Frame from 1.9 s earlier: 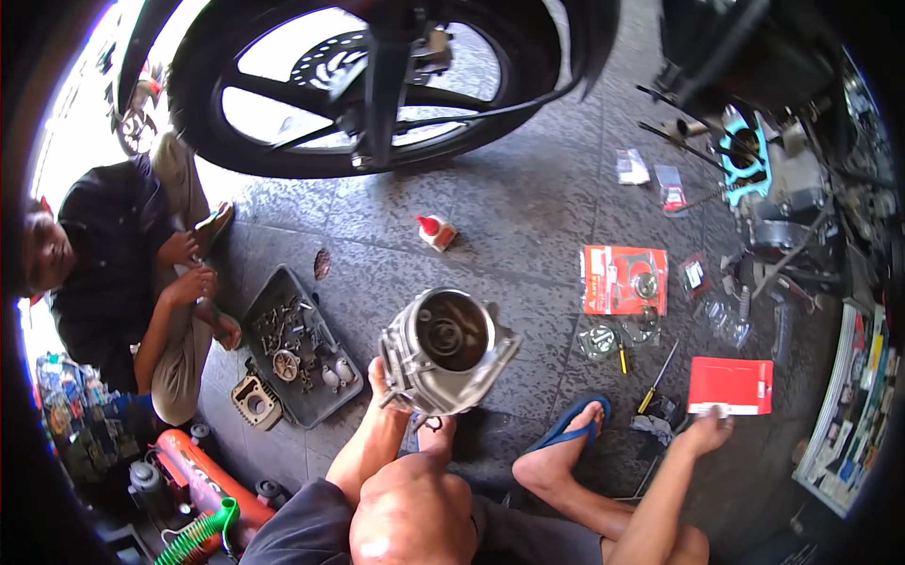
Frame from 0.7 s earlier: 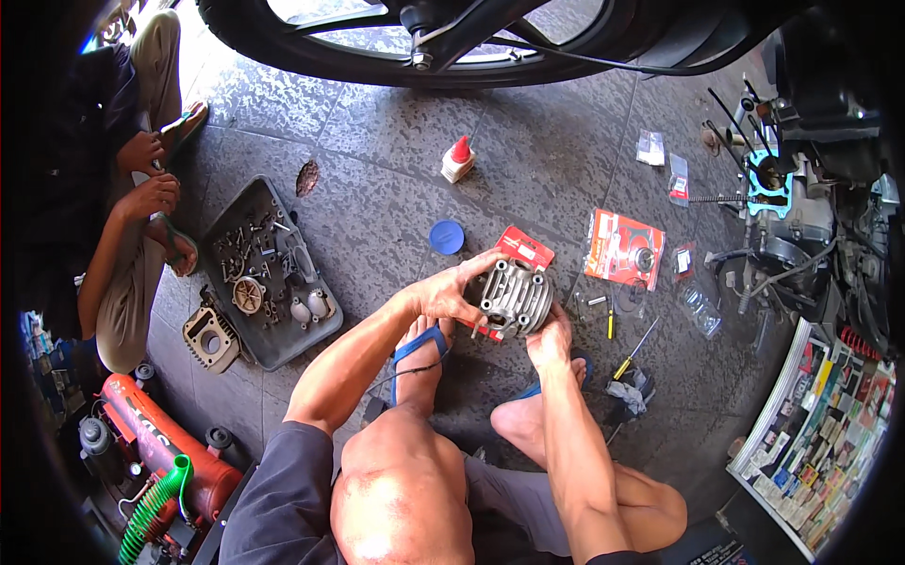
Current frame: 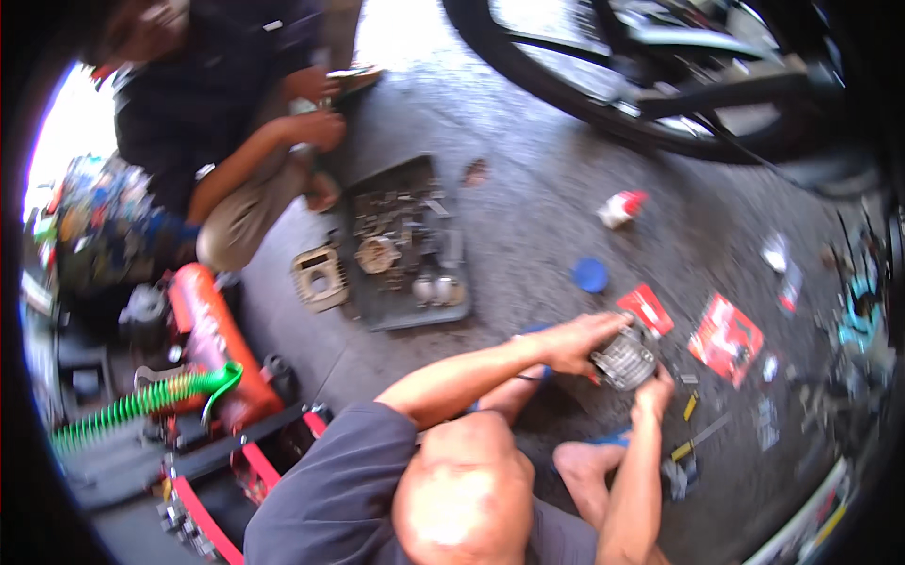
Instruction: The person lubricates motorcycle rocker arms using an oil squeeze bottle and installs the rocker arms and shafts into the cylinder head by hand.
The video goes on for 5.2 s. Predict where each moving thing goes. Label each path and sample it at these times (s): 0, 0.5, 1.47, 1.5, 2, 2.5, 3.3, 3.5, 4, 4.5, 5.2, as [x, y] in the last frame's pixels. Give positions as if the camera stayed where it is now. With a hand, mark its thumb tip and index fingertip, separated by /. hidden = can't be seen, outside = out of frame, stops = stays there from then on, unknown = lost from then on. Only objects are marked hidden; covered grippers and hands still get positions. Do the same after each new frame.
small metal rocker arms: [397, 277] [397, 277] [397, 277] [397, 277] [397, 277] [398, 278] [389, 280] [381, 290] [407, 291] [436, 293] [470, 306]
left hand: [599, 365]/[638, 316] [473, 358]/[472, 352] [398, 272]/[381, 258] [398, 272]/[383, 260] [384, 270]/[389, 269] [413, 279]/[400, 272] [406, 276]/[392, 275] [383, 270]/[392, 274] [409, 270]/[433, 267] [446, 264]/[460, 272] [473, 283]/[488, 294]
right hand: [652, 362]/[653, 351] [708, 331]/[704, 327] [782, 478]/[787, 463] [780, 480]/[786, 465] [768, 433]/[775, 409] [747, 441]/[754, 420] [747, 440]/[751, 421] [746, 440]/[750, 420] [737, 425]/[742, 405] [641, 366]/[646, 347] [614, 335]/[679, 343]

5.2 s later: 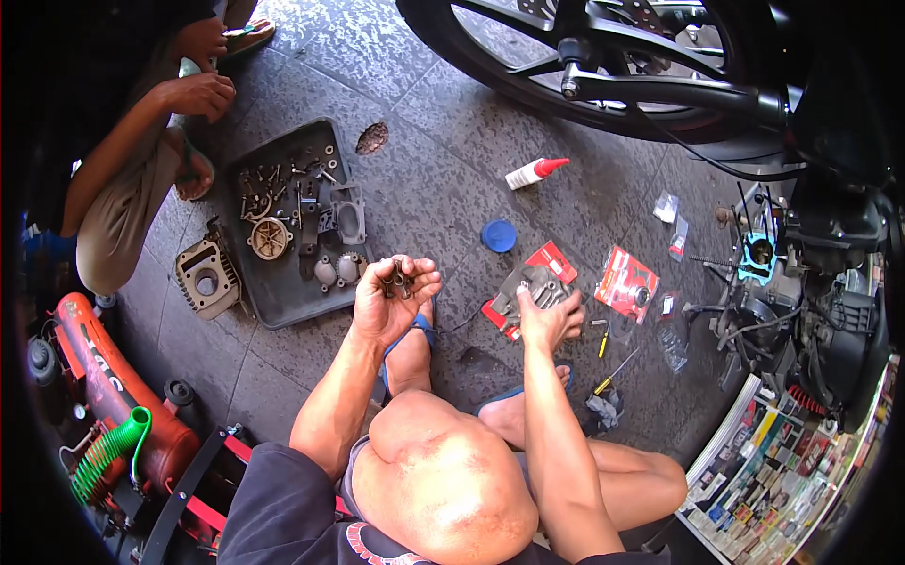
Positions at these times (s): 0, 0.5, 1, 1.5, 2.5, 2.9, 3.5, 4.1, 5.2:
silver finned cylinder head: [536, 295] [535, 300] [551, 309] [632, 361] [650, 329] [625, 319] [554, 307] [539, 293] [544, 297]
small metal rocker arms: [397, 282] [400, 287] [394, 291] [405, 301] [426, 317] [432, 313] [450, 363] [416, 293] [436, 265]
left hand: [388, 256]/[407, 266] [396, 258]/[413, 270] [388, 263]/[405, 275] [410, 279]/[421, 296] [428, 302]/[439, 324] [448, 293]/[452, 316] [469, 342]/[466, 358] [426, 290]/[427, 304] [422, 242]/[458, 244]
right hand: [522, 292]/[585, 292] [528, 294]/[584, 302] [557, 308]/[585, 304] [641, 361]/[623, 319] [656, 362]/[609, 320] [674, 373]/[625, 317] [564, 311]/[588, 307] [529, 286]/[584, 298] [447, 283]/[458, 263]

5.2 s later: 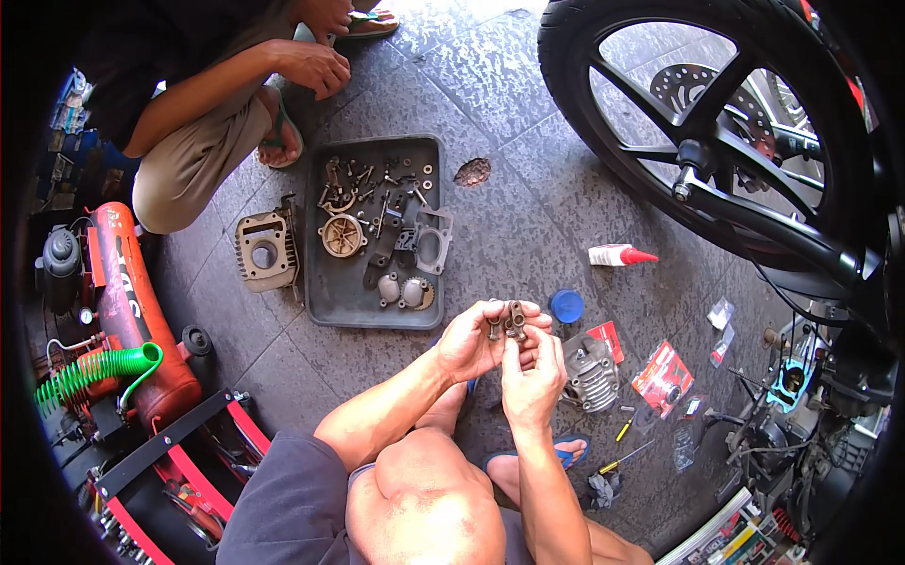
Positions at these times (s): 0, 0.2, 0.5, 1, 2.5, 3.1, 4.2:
small metal rocker arms: [509, 323] [512, 324] [510, 317] [509, 319] [508, 331] [490, 332] [506, 274]
white oil squeeze bottle with red nozzle: [619, 256] [619, 256] [619, 256] [619, 256] [619, 256] [619, 256] [646, 266]
left hand: [500, 296]/[534, 308] [506, 303]/[532, 308] [508, 298]/[528, 301] [502, 295]/[525, 310] [527, 334]/[525, 328] [512, 337]/[513, 331] [524, 272]/[523, 271]
right hand: [511, 341]/[527, 325] [521, 340]/[540, 323] [511, 339]/[532, 321] [516, 338]/[528, 314] [534, 336]/[538, 322] [516, 345]/[523, 331] [635, 273]/[648, 271]

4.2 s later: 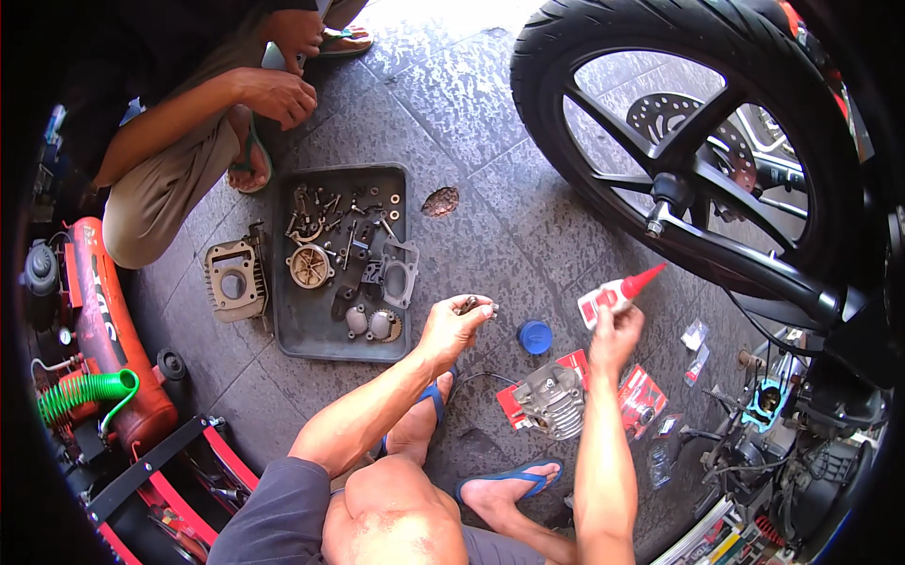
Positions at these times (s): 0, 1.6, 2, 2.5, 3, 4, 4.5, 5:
small metal rocker arms: [472, 307] [487, 326] [489, 326] [492, 326] [492, 326] [479, 319] [476, 310] [494, 326]
white oil squeeze bottle with red nozzle: [615, 297] [563, 374] [565, 375] [567, 377] [565, 379] [591, 318] [572, 277] [576, 276]
left hand: [490, 304]/[489, 303] [511, 330]/[510, 324] [513, 330]/[512, 324] [517, 332]/[515, 323] [516, 330]/[513, 322] [500, 321]/[500, 319] [491, 311]/[494, 309] [510, 326]/[512, 319]
right hand: [604, 302]/[618, 298] [594, 394]/[600, 356] [594, 395]/[600, 360] [596, 395]/[602, 362] [594, 397]/[599, 364] [596, 344]/[605, 314] [560, 284]/[580, 268] [510, 346]/[523, 328]

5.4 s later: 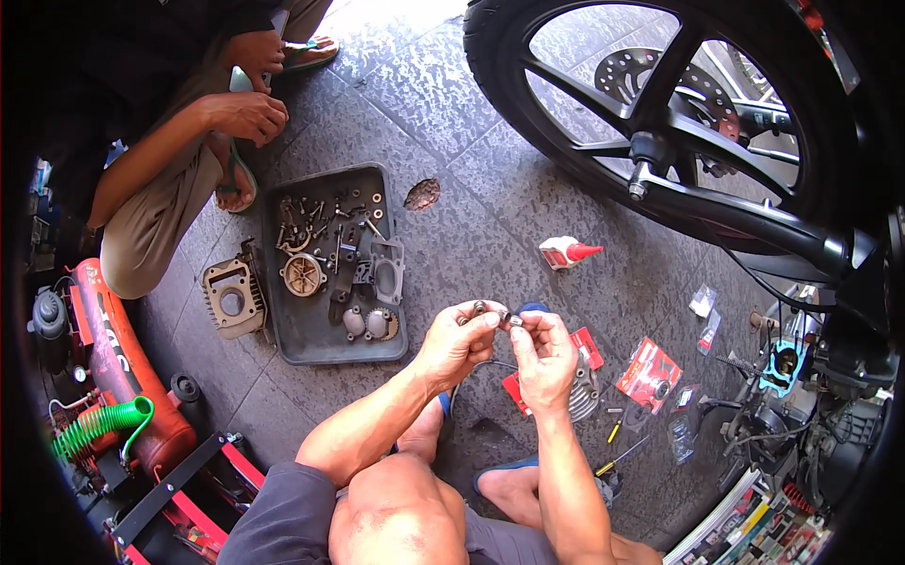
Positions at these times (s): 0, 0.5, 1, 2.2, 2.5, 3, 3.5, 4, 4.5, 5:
small metal rocker arms: [488, 315] [481, 320] [486, 320] [490, 327] [490, 328] [484, 331] [490, 341] [486, 335] [487, 330] [486, 313]
left hand: [497, 314]/[503, 312] [499, 322]/[499, 307] [492, 322]/[500, 314] [503, 331]/[506, 321] [503, 335]/[503, 320] [509, 345]/[503, 323] [517, 353]/[513, 331] [513, 339]/[514, 321] [506, 339]/[509, 321] [496, 316]/[497, 304]
right hand: [518, 327]/[525, 316] [515, 336]/[519, 321] [519, 334]/[524, 317] [516, 349]/[527, 332] [517, 349]/[529, 334] [531, 346]/[540, 333] [529, 347]/[536, 331] [519, 352]/[531, 335] [514, 353]/[526, 335] [564, 280]/[599, 271]

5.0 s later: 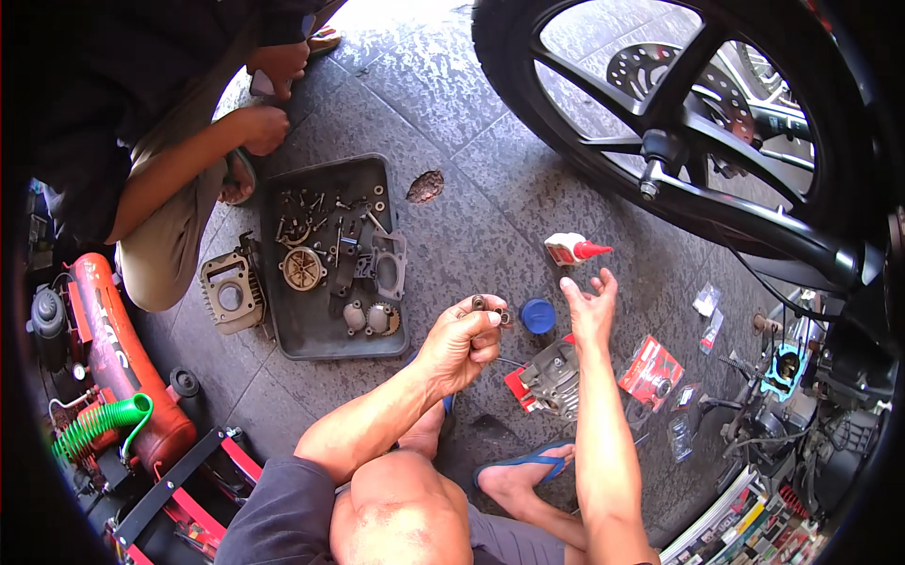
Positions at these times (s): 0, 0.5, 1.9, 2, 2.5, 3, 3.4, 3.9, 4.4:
small metal rocker arms: [488, 311] [467, 299] [497, 416] [502, 417] [516, 418] [526, 413] [522, 473] outside [722, 564]
white oil squeeze bottle with red nozzle: [574, 250] [610, 265] outside outside outside outside hidden hidden hidden
left hand: [498, 314]/[499, 301] [491, 302]/[489, 286] [508, 424]/[522, 400] [512, 426]/[526, 400] [527, 425]/[539, 402] [539, 421]/[550, 394] [544, 482]/[561, 444] outside outside/[747, 551]
right hand: [567, 276]/[602, 267] [601, 279]/[618, 259] outside outside outside outside/[713, 559] unknown

